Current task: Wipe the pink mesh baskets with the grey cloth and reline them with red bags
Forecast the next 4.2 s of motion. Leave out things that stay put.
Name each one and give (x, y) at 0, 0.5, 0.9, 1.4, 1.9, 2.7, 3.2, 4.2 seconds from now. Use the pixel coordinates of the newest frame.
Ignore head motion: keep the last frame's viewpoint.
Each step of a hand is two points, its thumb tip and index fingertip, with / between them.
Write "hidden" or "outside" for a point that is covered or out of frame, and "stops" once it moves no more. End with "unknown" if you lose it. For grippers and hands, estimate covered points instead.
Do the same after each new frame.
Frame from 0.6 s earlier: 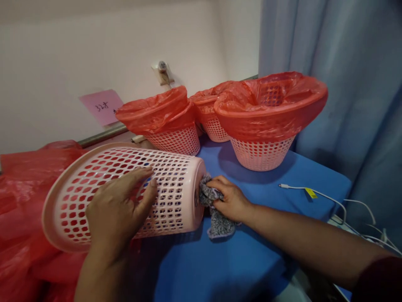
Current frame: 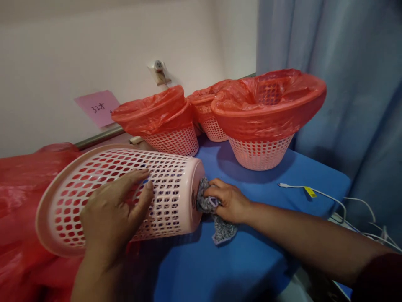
grey cloth: (214, 211) (214, 196) (213, 194) (219, 214) (216, 219) (213, 202) (213, 195) (224, 208)
right hand: (215, 207)/(202, 200) (217, 191)/(208, 178) (217, 193)/(207, 179) (216, 205)/(204, 200) (212, 219)/(202, 214) (211, 194)/(201, 187) (211, 183)/(203, 173) (217, 199)/(210, 196)

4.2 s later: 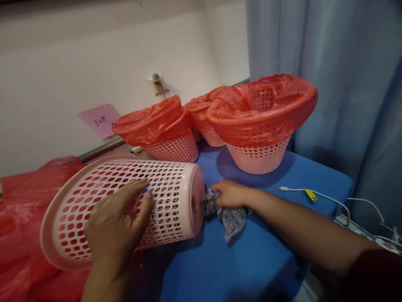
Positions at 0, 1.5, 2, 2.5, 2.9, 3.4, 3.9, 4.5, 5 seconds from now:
grey cloth: (225, 215) (209, 202) (223, 230) (220, 227) (219, 201) (223, 198) (220, 205) (209, 186) (213, 178)
right hand: (217, 205)/(211, 203) (212, 203)/(200, 189) (215, 225)/(209, 222) (216, 223)/(204, 220) (214, 193)/(209, 188) (215, 191)/(209, 186) (211, 193)/(208, 186) (209, 181)/(203, 169) (210, 169)/(210, 160)

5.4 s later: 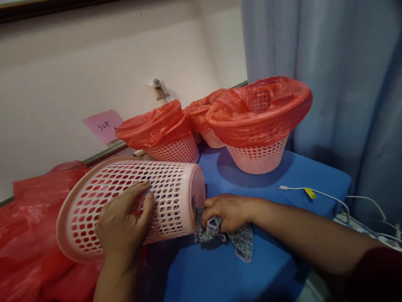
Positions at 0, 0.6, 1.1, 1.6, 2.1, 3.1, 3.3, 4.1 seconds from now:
grey cloth: (224, 232) (205, 186) (227, 235) (214, 198) (210, 189) (203, 188) (219, 219) (218, 236)
left hand: (148, 192)/(147, 185) (149, 193)/(150, 187) (149, 192)/(149, 187) (149, 193)/(150, 187) (149, 193)/(151, 187) (147, 193)/(151, 188) (147, 194)/(150, 188) (148, 198)/(152, 193)
right hand: (216, 230)/(203, 230) (206, 181)/(202, 168) (214, 226)/(207, 221) (206, 187)/(203, 178) (203, 179)/(202, 170) (204, 184)/(199, 169) (210, 203)/(208, 196) (221, 226)/(215, 226)

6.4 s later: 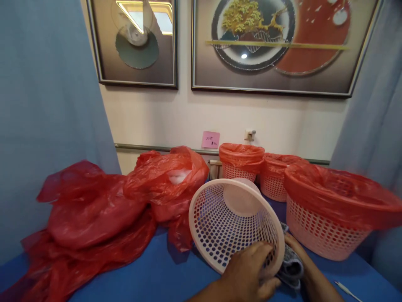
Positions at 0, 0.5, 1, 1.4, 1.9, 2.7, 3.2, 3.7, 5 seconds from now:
unlined pink mesh basket: (236, 225) (235, 224) (240, 215) (234, 216) (232, 214) (232, 211) (233, 212) (236, 211) (238, 207)
grey cloth: hidden (300, 244) (200, 216) (257, 196) (271, 204) (243, 191) (263, 198) (265, 275) hidden
left hand: (279, 286)/(278, 248) (197, 194)/(199, 199) (214, 220)/(217, 212) (207, 217)/(214, 204) (206, 216)/(213, 204) (208, 214)/(214, 209) (209, 216)/(216, 207) (213, 213)/(216, 203) (221, 218)/(216, 214)

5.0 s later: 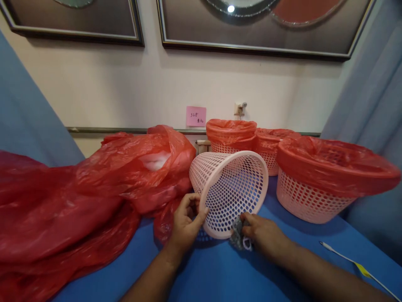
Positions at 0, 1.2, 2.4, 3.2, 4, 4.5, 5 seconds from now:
grey cloth: hidden (266, 248) (195, 196) hidden hidden (279, 178) (198, 223)
left hand: (208, 208)/(203, 203) (208, 207)/(203, 204) (206, 214)/(201, 197) (208, 213)/(205, 213) (205, 210)/(202, 209) (207, 210)/(204, 210) (185, 198)/(201, 202)

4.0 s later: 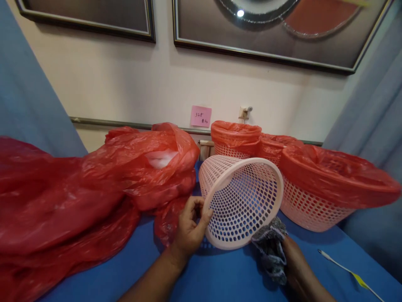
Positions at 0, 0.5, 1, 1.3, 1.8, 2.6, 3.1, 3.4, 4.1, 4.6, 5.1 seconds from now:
unlined pink mesh basket: (239, 200) (237, 199) (238, 196) (239, 198) (239, 198) (242, 198) (242, 195) (232, 196) (237, 192) (242, 196) (241, 190)
grey cloth: hidden (283, 183) (203, 223) (219, 259) (274, 208) (250, 221) (237, 231) (230, 236) (248, 216) (249, 221) (237, 234)
left hand: (211, 211)/(208, 210) (213, 210)/(209, 210) (193, 197)/(206, 202) (217, 208)/(210, 206) (216, 208)/(213, 208) (214, 207)/(210, 206) (220, 214)/(216, 212) (221, 259)/(226, 251) (215, 217)/(215, 219) (212, 213)/(209, 214) (232, 231)/(233, 240)

